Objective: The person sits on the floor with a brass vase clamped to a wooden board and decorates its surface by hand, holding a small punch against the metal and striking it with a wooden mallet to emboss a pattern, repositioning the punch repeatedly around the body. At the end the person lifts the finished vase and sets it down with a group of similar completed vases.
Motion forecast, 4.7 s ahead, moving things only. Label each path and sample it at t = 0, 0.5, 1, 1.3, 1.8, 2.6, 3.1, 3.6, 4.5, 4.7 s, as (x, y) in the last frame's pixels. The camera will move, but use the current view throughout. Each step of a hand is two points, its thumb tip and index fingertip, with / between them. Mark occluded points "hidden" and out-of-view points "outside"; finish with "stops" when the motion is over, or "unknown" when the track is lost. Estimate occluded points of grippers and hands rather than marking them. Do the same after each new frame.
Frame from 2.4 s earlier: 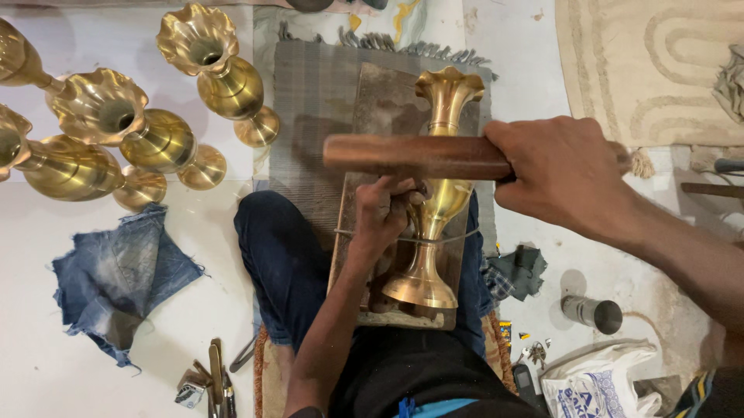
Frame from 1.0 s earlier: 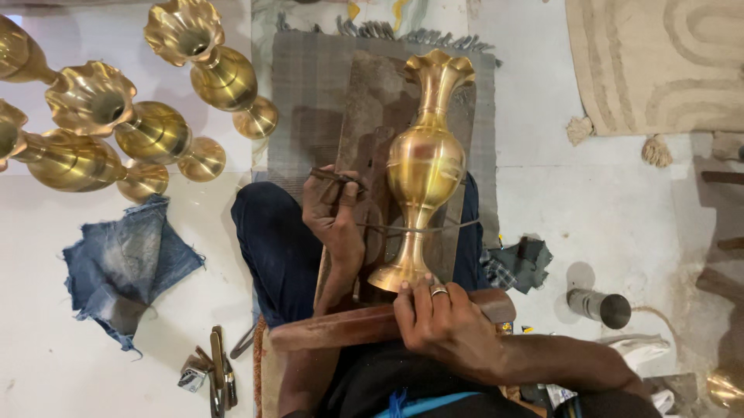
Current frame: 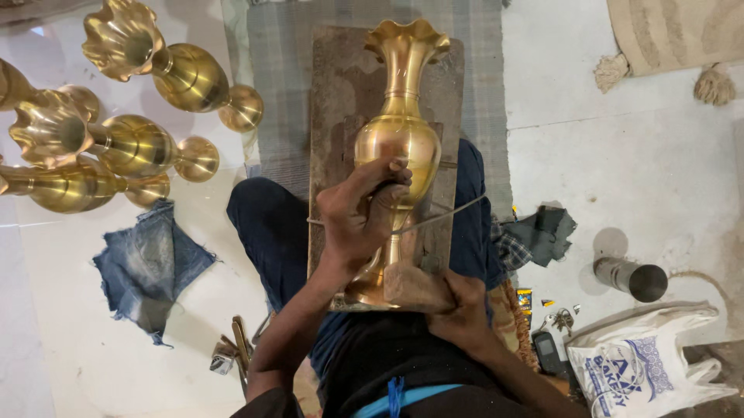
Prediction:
wooden mallet stick: (428, 290) (493, 199) (479, 168) (473, 160) (469, 206) (484, 169) (458, 168) (470, 157) (463, 181) (466, 191)
small metal punch: (401, 172) (433, 168) (423, 176) (417, 180) hidden hidden hidden (424, 170) hidden hidden
left hand: (400, 181)/(397, 153) (393, 199)/(422, 158) (395, 201)/(417, 161) (398, 209)/(398, 186) (388, 194)/(398, 186) (403, 196)/(409, 163) (394, 190)/(408, 175) (396, 192)/(409, 177) (400, 195)/(413, 179) (407, 205)/(410, 187)
right hand: (427, 304)/(433, 281) (486, 246)/(500, 235) (520, 207)/(526, 183) (503, 210)/(509, 183) (512, 236)/(514, 207) (533, 199)/(539, 179) (513, 203)/(517, 169) (503, 207)/(511, 181) (510, 213)/(508, 182) (509, 222)/(518, 193)

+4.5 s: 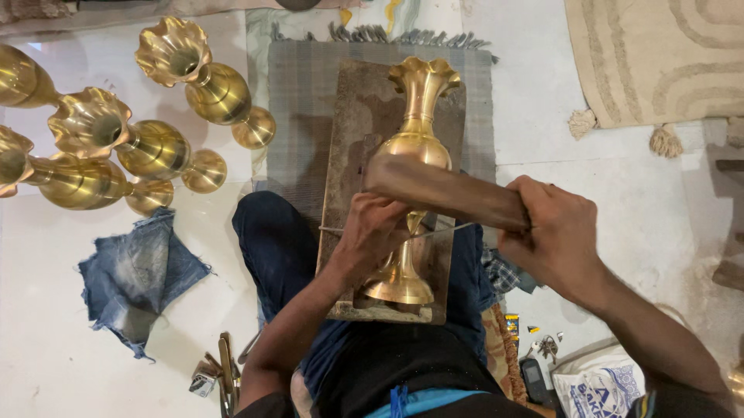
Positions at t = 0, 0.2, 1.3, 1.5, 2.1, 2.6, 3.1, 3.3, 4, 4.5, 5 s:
wooden mallet stick: (467, 200) (469, 209) (490, 204) (478, 199) (481, 183) (458, 199) (457, 198) (453, 199) (437, 118) (384, 125) (409, 129)
small metal punch: hidden hidden hidden hidden (428, 187) hidden hidden hidden (386, 170) (394, 172) (396, 169)
left hand: (406, 213)/(421, 198) (413, 222)/(418, 205) (408, 205)/(429, 174) (410, 207)/(426, 178) (400, 207)/(421, 184) (396, 212)/(410, 196) (395, 208)/(405, 199) (393, 194)/(394, 186) (388, 178)/(386, 157) (392, 181)/(389, 159) (392, 175)/(394, 160)
right hand: (507, 229)/(507, 201) (506, 237)/(515, 212) (523, 239)/(529, 218) (515, 236)/(522, 216) (502, 230)/(512, 214) (504, 232)/(506, 205) (509, 228)/(511, 202) (509, 233)/(510, 208) (484, 171)/(485, 146) (458, 151)/(450, 123) (482, 161)/(478, 132)

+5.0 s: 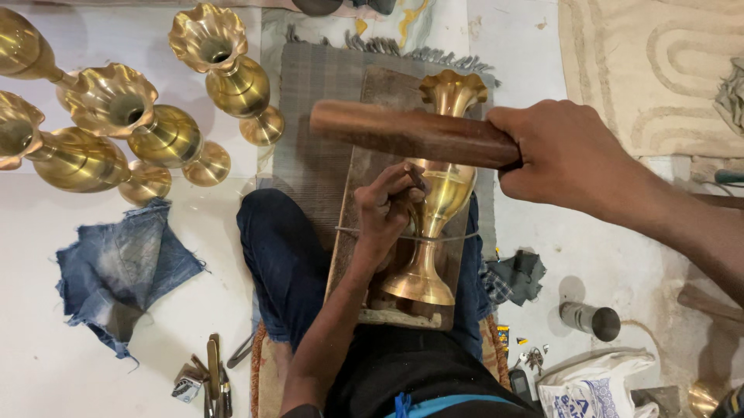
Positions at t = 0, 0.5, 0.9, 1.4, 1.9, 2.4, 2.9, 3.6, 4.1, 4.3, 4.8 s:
wooden mallet stick: (442, 139) (465, 142) (462, 176) (459, 166) (418, 189) (387, 332) (430, 349) (483, 234) (506, 199) (498, 203) (493, 219)
small metal punch: (415, 178) (422, 190) (419, 193) (415, 198) (390, 211) (367, 224) (399, 215) (455, 194) (446, 199) (443, 203) (439, 199)
left hand: (410, 183)/(414, 168) (406, 194)/(424, 174) (414, 191)/(423, 179) (415, 189)/(420, 181) (385, 195)/(377, 190) (382, 232)/(368, 213) (408, 224)/(401, 200) (414, 219)/(452, 180) (412, 223)/(441, 193) (418, 232)/(439, 196) (410, 237)/(432, 223)
right hand: (510, 174)/(508, 148) (510, 190)/(520, 172) (527, 205)/(529, 182) (517, 188)/(513, 165) (480, 223)/(471, 199) (436, 318)/(437, 290) (426, 306)/(442, 293) (475, 270)/(487, 268) (520, 242)/(528, 225) (525, 241)/(530, 219) (511, 252)/(522, 232)

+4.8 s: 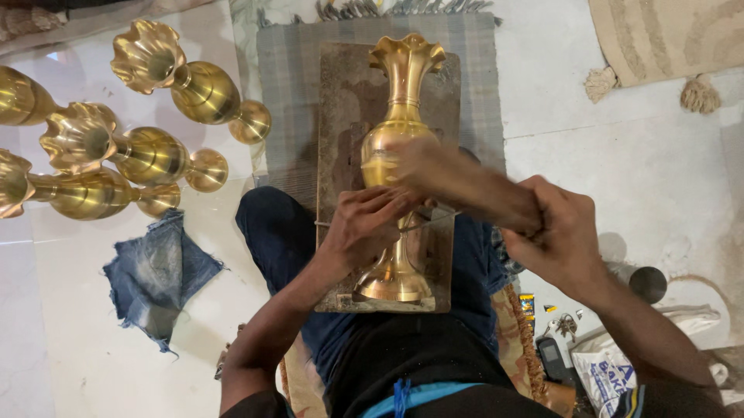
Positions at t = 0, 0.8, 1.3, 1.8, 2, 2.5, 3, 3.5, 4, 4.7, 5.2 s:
wooden mallet stick: (479, 190) (472, 190) (463, 174) (459, 176) (459, 177) (450, 179) (452, 181) (454, 190) (497, 220) (512, 186) (476, 189)
small metal punch: (416, 176) (407, 171) hidden hidden hidden hidden hidden hidden (374, 160) (433, 169) (425, 174)
left hand: (396, 219)/(413, 203) (398, 195)/(403, 158) (398, 197)/(405, 172) (406, 203)/(408, 173) (405, 202)/(408, 179) (396, 200)/(407, 186) (399, 204)/(413, 188) (398, 209)/(417, 191) (388, 183)/(381, 153) (398, 195)/(421, 165) (388, 196)/(413, 168)
right hand: (503, 225)/(513, 201) (472, 232)/(484, 214) (515, 205)/(523, 180) (508, 208)/(514, 177) (506, 208)/(512, 180) (495, 215)/(501, 184) (500, 212)/(503, 185) (490, 222)/(492, 188) (443, 234)/(453, 232) (512, 218)/(519, 203) (502, 229)/(508, 208)

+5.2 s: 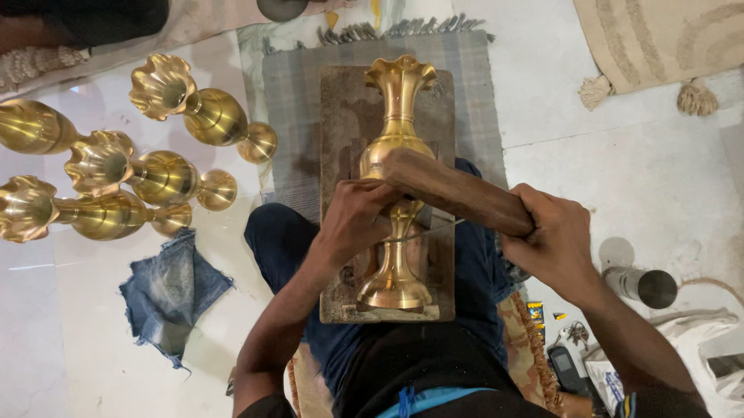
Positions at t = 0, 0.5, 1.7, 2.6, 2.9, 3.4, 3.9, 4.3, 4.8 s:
wooden mallet stick: (474, 199) (485, 190) (465, 194) (494, 166) (433, 116) (406, 137) (411, 143) (420, 143) (421, 145)
small metal punch: (424, 185) (416, 191) hidden (377, 179) (384, 174) (388, 182) (392, 177) (408, 174) (400, 181)
left hand: (390, 208)/(412, 181) (403, 218)/(410, 187) (392, 214)/(402, 203) (380, 182)/(372, 164) (389, 181)/(378, 160) (387, 180)/(385, 173) (389, 179)/(389, 163) (398, 189)/(402, 166) (398, 183)/(400, 170)
right hand: (502, 236)/(507, 215) (501, 230)/(505, 207) (495, 225)/(495, 194) (456, 210)/(465, 206) (461, 173)/(471, 153) (456, 156)/(444, 128) (478, 159)/(470, 136) (490, 178)/(488, 156) (488, 170)/(483, 145)

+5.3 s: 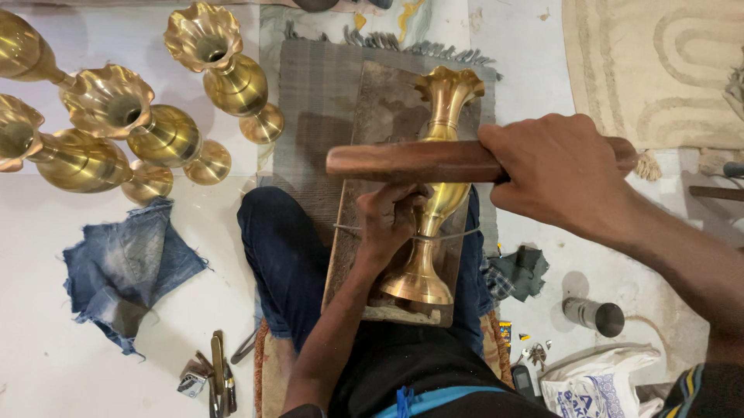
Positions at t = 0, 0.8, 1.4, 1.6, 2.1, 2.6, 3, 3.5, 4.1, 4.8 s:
wooden mallet stick: (471, 160) (402, 332) (420, 356) (419, 355) (486, 228) (520, 178) (506, 182) (481, 210) (481, 231) (470, 217)
small metal punch: (418, 193) (351, 191) (408, 174) (419, 180) (455, 190) (454, 191) (444, 199) hidden hidden (430, 192)
left hand: (415, 185)/(423, 173) (366, 197)/(352, 179) (415, 191)/(410, 165) (426, 191)/(427, 167) (416, 213)/(454, 178) (419, 215)/(447, 184) (422, 226)/(438, 193) (412, 222)/(427, 208) (407, 221)/(419, 217) (419, 216)/(432, 179)
right hand: (503, 179)/(504, 156) (443, 314)/(437, 296) (421, 318)/(436, 298) (423, 318)/(437, 296) (463, 268)/(471, 256) (527, 224)/(528, 214) (516, 231)/(527, 217) (516, 245)/(519, 218) (515, 267)/(523, 241) (466, 257)/(477, 237)

